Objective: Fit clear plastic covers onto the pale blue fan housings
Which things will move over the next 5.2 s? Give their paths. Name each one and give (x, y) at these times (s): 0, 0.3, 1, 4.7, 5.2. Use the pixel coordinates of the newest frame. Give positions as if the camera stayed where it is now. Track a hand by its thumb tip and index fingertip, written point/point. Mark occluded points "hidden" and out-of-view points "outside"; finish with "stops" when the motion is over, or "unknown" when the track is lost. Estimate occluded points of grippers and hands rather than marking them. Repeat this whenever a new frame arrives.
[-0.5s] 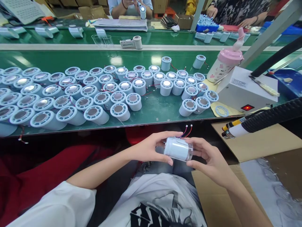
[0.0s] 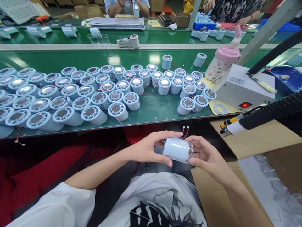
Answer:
pale blue fan housing: hidden hidden hidden (143, 95) (151, 93)
left hand: (173, 169)/(183, 135) (172, 171)/(185, 137) (171, 172)/(185, 141) (146, 103)/(143, 93) (157, 97)/(150, 86)
right hand: (188, 159)/(185, 142) (190, 152)/(185, 142) (188, 141)/(179, 158) unknown

